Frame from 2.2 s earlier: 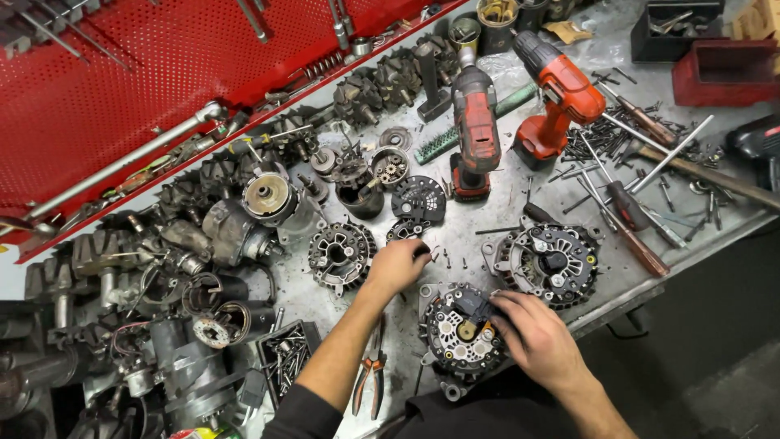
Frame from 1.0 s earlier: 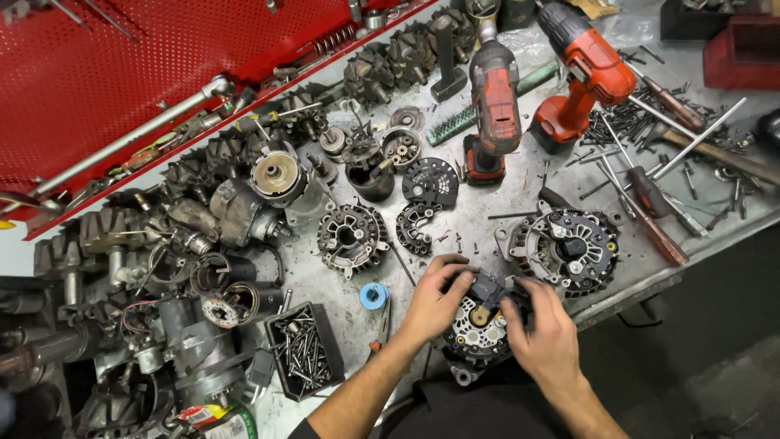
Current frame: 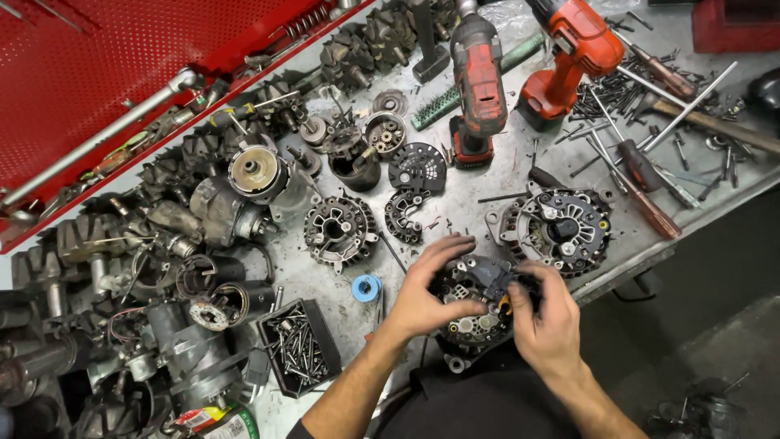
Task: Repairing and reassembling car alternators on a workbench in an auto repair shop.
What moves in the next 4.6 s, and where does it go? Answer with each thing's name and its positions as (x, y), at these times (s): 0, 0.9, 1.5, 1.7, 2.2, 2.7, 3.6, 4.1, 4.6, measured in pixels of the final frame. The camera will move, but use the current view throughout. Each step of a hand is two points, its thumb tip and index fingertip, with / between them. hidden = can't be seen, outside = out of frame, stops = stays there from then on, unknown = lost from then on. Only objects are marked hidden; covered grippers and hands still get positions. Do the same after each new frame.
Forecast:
black voltage regulator: (490, 279) (480, 299) (558, 360) (575, 351) (600, 341) (618, 288) (639, 240) (618, 231) (621, 233)
alternator with black rectifier plate: (558, 232) (558, 232) (558, 232) (558, 232) (568, 219) (590, 203) stops
left hand: (483, 313)/(471, 248) (478, 339)/(471, 277) (548, 397)/(548, 316) (544, 360)/(549, 297) (565, 306)/(591, 304) (658, 328)/(605, 268) (665, 262)/(610, 248) (651, 255)/(579, 245) (635, 257)/(580, 226)
right hand: (514, 283)/(526, 267) (507, 307)/(511, 290) (600, 283)/(602, 261) (579, 252)/(630, 198) (609, 238)/(582, 165) (663, 221)/(630, 176) (671, 234)/(629, 198) (650, 217)/(623, 180) (645, 231)/(594, 173)

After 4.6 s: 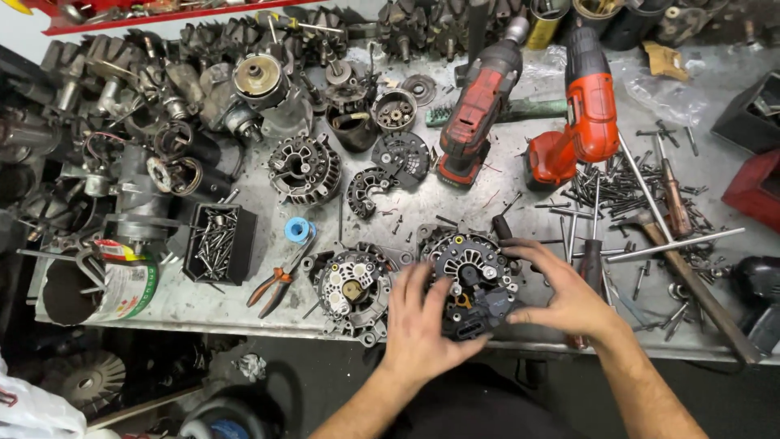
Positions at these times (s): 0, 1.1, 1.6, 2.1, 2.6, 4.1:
black voltage regulator: (480, 310) (478, 303) (477, 295) (476, 293) (480, 285) (491, 297)
alternator with black rectifier plate: (467, 271) (468, 265) (464, 257) (458, 256) (453, 254) (475, 263)
left hand: (481, 336)/(450, 283) (481, 325)/(466, 282) (479, 319)/(463, 279) (476, 319)/(464, 281) (477, 319)/(463, 279) (489, 324)/(476, 287)
right hand: (510, 322)/(506, 252) (512, 314)/(518, 252) (506, 318)/(483, 231) (510, 294)/(488, 227) (405, 206)/(400, 209) (533, 296)/(526, 279)

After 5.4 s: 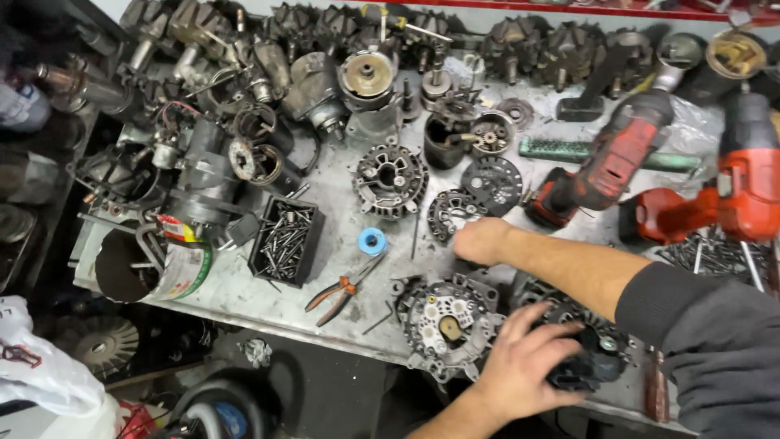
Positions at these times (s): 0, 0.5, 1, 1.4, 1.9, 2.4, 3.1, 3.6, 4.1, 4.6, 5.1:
black voltage regulator: (591, 362) (582, 370) (568, 374) (563, 373) (565, 374) (565, 375) (583, 374) (578, 373) (588, 374) (602, 372) (599, 372)
alternator with black rectifier plate: (573, 332) (566, 344) (560, 317) (553, 316) (555, 316) (555, 315) (572, 332) (557, 336) (568, 342) (583, 334) (582, 331)
left hand: (580, 396)/(572, 352) (582, 400)/(547, 324) (588, 397)/(549, 316) (587, 393)/(538, 303) (585, 394)/(539, 296) (580, 396)/(543, 299) (581, 401)/(567, 326) (586, 402)/(583, 345) (573, 407)/(571, 335) (594, 387)/(589, 333) (590, 386)/(587, 333)
right hand: (475, 254)/(475, 254) (538, 309)/(530, 300) (581, 376)/(576, 374) (573, 373)/(567, 367) (566, 373)/(565, 363) (565, 368)/(560, 355) (498, 277)/(497, 261) (486, 267)/(482, 261) (623, 337)/(615, 324) (614, 375)/(627, 374) (614, 361)/(631, 356)

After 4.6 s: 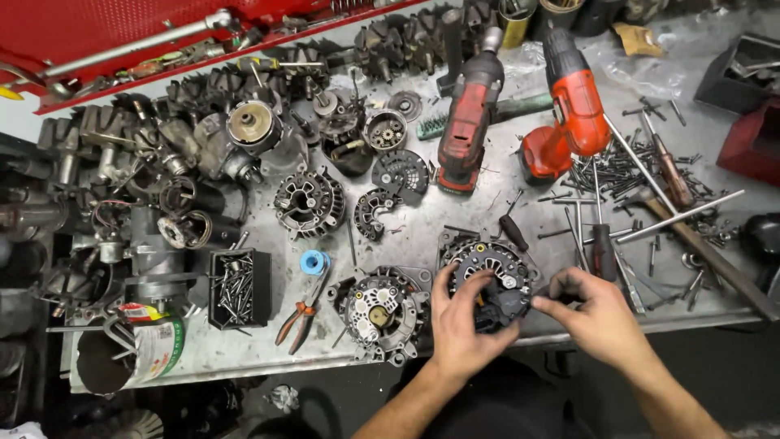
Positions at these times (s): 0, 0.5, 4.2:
black voltage regulator: (501, 306) (501, 307) (518, 253)
alternator with black rectifier plate: (487, 278) (487, 276) (496, 253)
orange cordless drill: (574, 112) (574, 112) (632, 283)
left hand: (514, 322)/(487, 276) (512, 322)/(487, 277) (507, 318)/(481, 225)
right hand: (538, 304)/(552, 299) (537, 292)/(556, 282) (701, 294)/(672, 256)

